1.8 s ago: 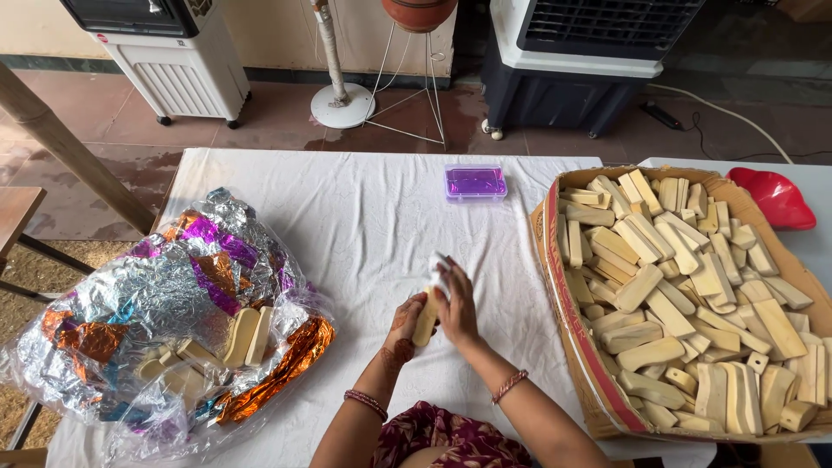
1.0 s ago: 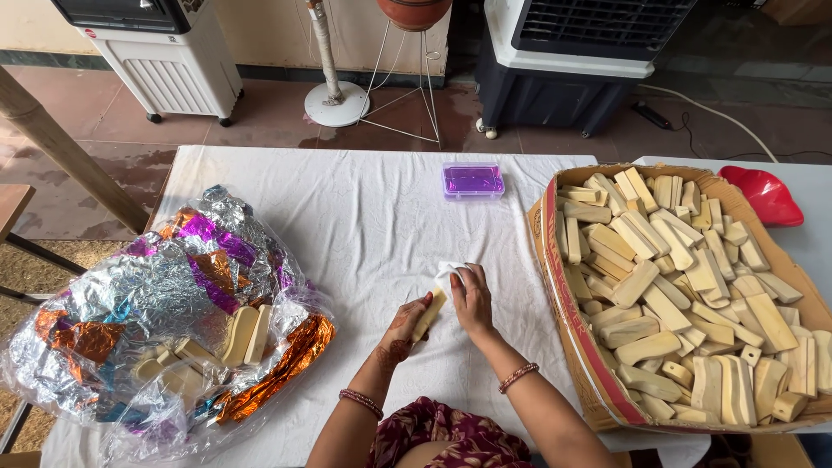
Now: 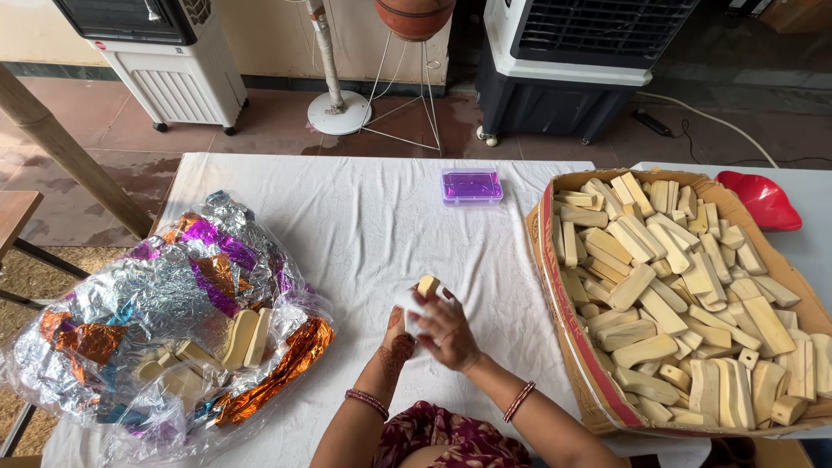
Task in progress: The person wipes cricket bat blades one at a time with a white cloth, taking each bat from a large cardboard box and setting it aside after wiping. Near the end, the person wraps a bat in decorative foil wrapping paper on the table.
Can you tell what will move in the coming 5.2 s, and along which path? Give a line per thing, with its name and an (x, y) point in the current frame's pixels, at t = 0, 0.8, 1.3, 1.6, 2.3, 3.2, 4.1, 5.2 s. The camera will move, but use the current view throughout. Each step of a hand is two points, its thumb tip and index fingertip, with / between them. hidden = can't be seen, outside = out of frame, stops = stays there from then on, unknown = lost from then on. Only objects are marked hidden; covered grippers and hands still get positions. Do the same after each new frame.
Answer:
white wiping cloth: (411, 312) (470, 272) (468, 274) (455, 267) (469, 257) (447, 277) (440, 268) (426, 286)
small wooden bat blade: (424, 296) (452, 314) (449, 314) (452, 311) (457, 304) (450, 312) (443, 327) (443, 327)
small wooden bat blade: hidden (401, 331) (401, 331) (401, 331) (401, 331) (414, 306) (431, 315) (419, 304)
left hand: (420, 298)/(432, 295) (440, 305)/(449, 297) (457, 300)/(456, 295) (442, 289)/(453, 286) (452, 296)/(461, 291) (424, 315)/(412, 290) (428, 293)/(438, 288) (407, 287)/(428, 290)
right hand: (423, 324)/(419, 301) (468, 274)/(467, 264) (464, 272)/(468, 260) (445, 297)/(457, 267) (469, 265)/(473, 249) (443, 282)/(443, 271) (437, 269)/(441, 250) (432, 294)/(431, 274)

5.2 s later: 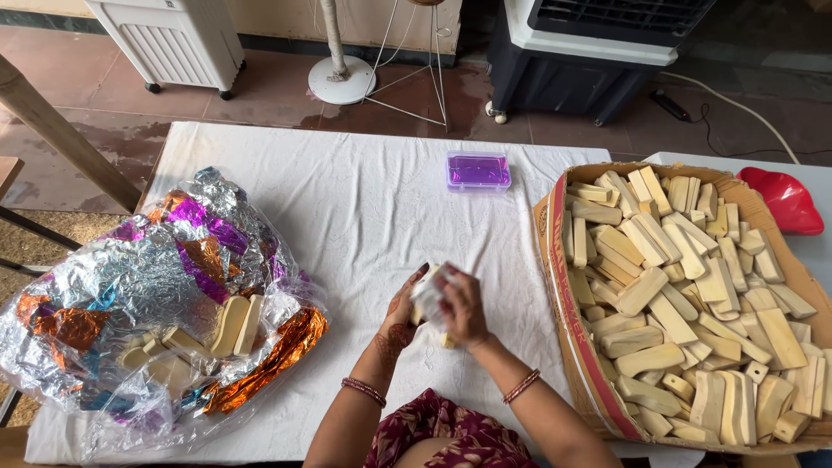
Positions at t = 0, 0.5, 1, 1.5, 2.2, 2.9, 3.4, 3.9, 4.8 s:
white wiping cloth: (430, 292) (408, 310) (403, 315) (416, 309) (446, 278) (419, 307) (422, 295) (441, 279) (430, 304)
small wooden bat blade: (421, 302) (428, 292) (435, 281) (430, 289) (423, 300) (424, 313) (424, 322) (427, 318) hidden
left hand: (410, 285)/(431, 289) (422, 290)/(433, 287) (424, 292)/(438, 283) (426, 299)/(435, 303) (414, 288)/(424, 282) (425, 298)/(437, 302) (424, 302)/(432, 303) (430, 300)/(438, 294) (425, 307)/(438, 318)
right hand: (436, 302)/(436, 279) (412, 312)/(417, 282) (402, 317)/(404, 289) (421, 298)/(423, 292) (454, 260)/(455, 261) (421, 300)/(427, 286) (426, 284)/(431, 277) (444, 265)/(449, 272) (422, 295)/(424, 274)

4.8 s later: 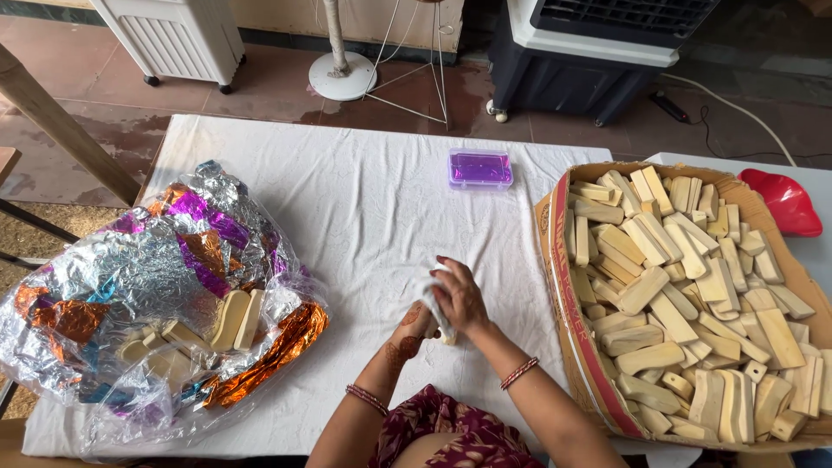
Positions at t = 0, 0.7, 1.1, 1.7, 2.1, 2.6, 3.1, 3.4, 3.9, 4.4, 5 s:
white wiping cloth: (433, 302) (448, 309) (421, 309) (426, 271) (417, 290) (413, 301) (417, 294) (393, 319) (399, 319) (410, 319) (411, 297)
small wooden bat blade: (449, 335) (432, 304) (424, 287) (421, 319) (421, 322) (421, 326) (423, 322) (424, 278) (434, 280) (440, 286) (417, 274)
small wooden bat blade: hidden (416, 291) (398, 297) stops
left hand: (426, 305)/(440, 316) (416, 297)/(411, 282) (418, 284)/(429, 275) (418, 285)/(432, 294) (401, 283)/(420, 276) (425, 286)/(435, 288) (424, 288)/(433, 291) (387, 311)/(387, 300) (400, 283)/(425, 279) (425, 295)/(435, 285) (398, 275)/(421, 278)
right hand: (426, 293)/(427, 272) (447, 283)/(460, 281) (426, 305)/(424, 278) (412, 286)/(419, 285) (401, 329)/(401, 290) (405, 313)/(408, 281) (417, 288)/(426, 275) (396, 312)/(399, 297) (390, 323)/(397, 297) (409, 322)/(410, 297) (413, 314)/(405, 291)

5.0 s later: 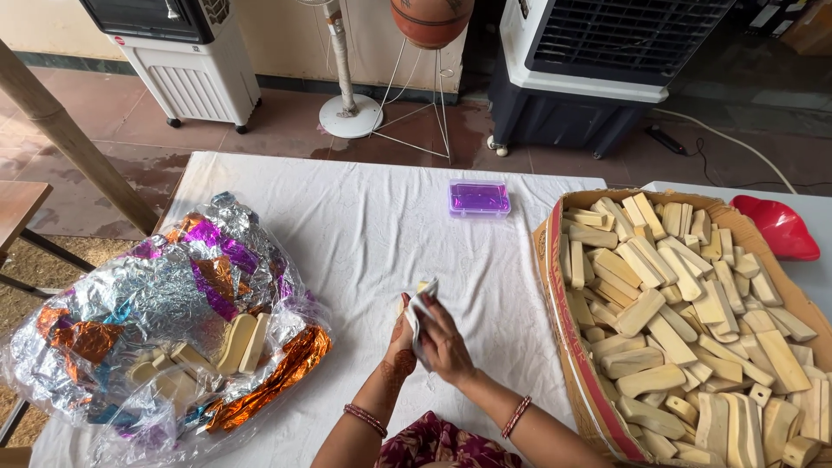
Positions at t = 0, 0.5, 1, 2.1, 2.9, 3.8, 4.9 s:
white wiping cloth: (417, 316) (414, 348) (418, 292) (423, 304) (439, 307) (467, 280) (413, 330)
small wooden bat blade: (422, 294) (400, 290) hidden hidden (429, 317) (423, 354) (423, 354)
small wooden bat blade: (400, 309) (400, 309) (400, 309) (400, 309) (400, 309) (441, 313) (436, 289)
left hand: (405, 296)/(427, 300) (388, 281)/(395, 273) (414, 291)/(428, 295) (414, 299)/(439, 296) (418, 308)/(431, 303) (430, 309)/(445, 303) (417, 299)/(430, 292)
right hand: (419, 333)/(412, 310) (426, 349)/(413, 334) (439, 316)/(431, 292) (417, 327)/(417, 299) (447, 298)/(447, 275) (472, 263)/(477, 247) (408, 331)/(416, 294)

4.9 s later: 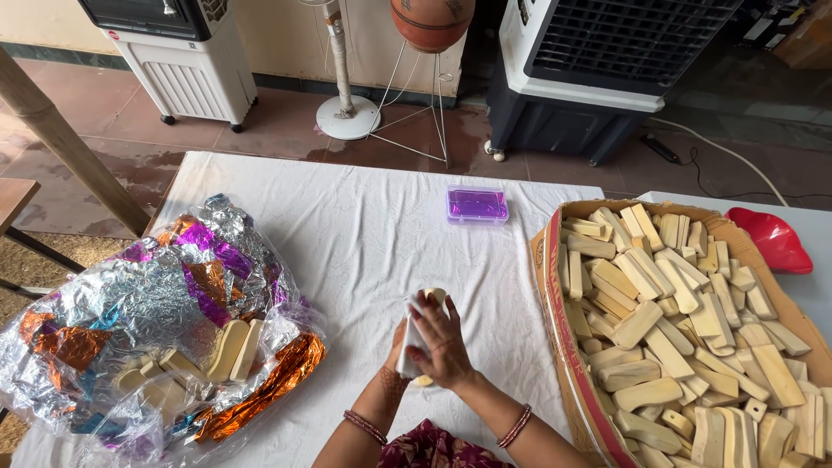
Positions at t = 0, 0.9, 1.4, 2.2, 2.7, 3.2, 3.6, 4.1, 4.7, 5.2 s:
white wiping cloth: (411, 343) (417, 345) (412, 355) (452, 324) (433, 305) (424, 320) (441, 350) (402, 326) (443, 303) (454, 302)
small wooden bat blade: (424, 377) (424, 377) (424, 377) (424, 377) (424, 377) (424, 377) (424, 377) (410, 305) (432, 346) (434, 341)
small wooden bat blade: (434, 302) (442, 305) (445, 311) (428, 335) (420, 334) (406, 323) (396, 316) (389, 335) stops
left hand: (414, 310)/(427, 302) (418, 312)/(438, 308) (420, 317)/(436, 315) (427, 328)/(437, 317) (416, 313)/(427, 303) (413, 312)/(425, 305) (399, 314)/(401, 309) (408, 315)/(419, 309) (429, 326)/(443, 319) (443, 322)/(442, 312)
right hand: (406, 344)/(413, 306) (422, 329)/(419, 304) (403, 358)/(401, 327) (461, 298)/(459, 297) (443, 308)/(440, 288) (447, 294)/(437, 285) (430, 317)/(439, 321) (412, 326)/(404, 311) (448, 277)/(442, 284) (465, 277)/(459, 302)

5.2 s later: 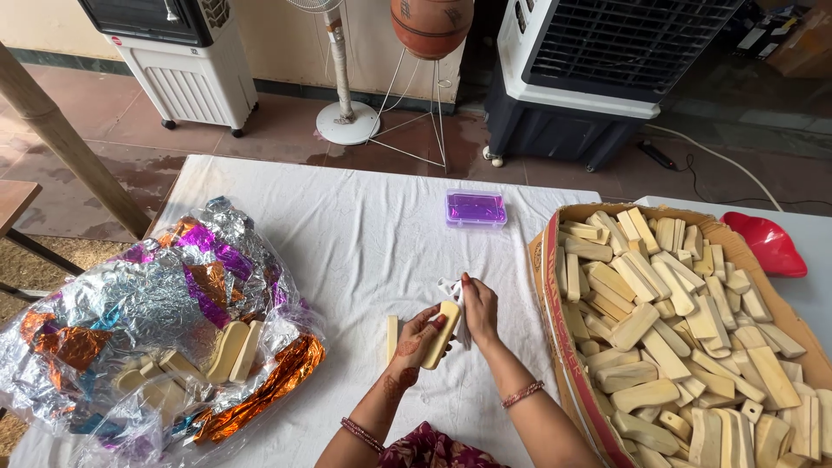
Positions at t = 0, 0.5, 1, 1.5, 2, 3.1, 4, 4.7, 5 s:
white wiping cloth: (455, 302) (455, 322) (428, 334) (450, 333) (441, 312) (442, 290) (470, 294) (436, 331) (412, 335)
small wooden bat blade: (439, 334) (433, 326) (424, 318) (396, 312) (442, 344) (453, 341) (437, 324) (424, 324) (448, 307)
small wooden bat blade: (393, 337) (393, 337) (393, 337) (412, 330) (429, 324) (442, 338) (435, 322) (420, 324) (445, 309)
left hand: (444, 321)/(443, 311) (439, 315)/(443, 308) (420, 315)/(431, 310) (405, 314)/(386, 299) (434, 342)/(427, 302) (428, 314)/(438, 307) (440, 343)/(419, 315) (426, 358)/(399, 311) (421, 351)/(411, 325)
right hand: (466, 276)/(460, 301) (469, 305)/(458, 294) (456, 309)/(442, 295) (468, 301)/(458, 306) (442, 291)/(450, 275) (435, 281)/(430, 258) (458, 306)/(467, 280) (438, 326)/(435, 312) (413, 340)/(415, 318)

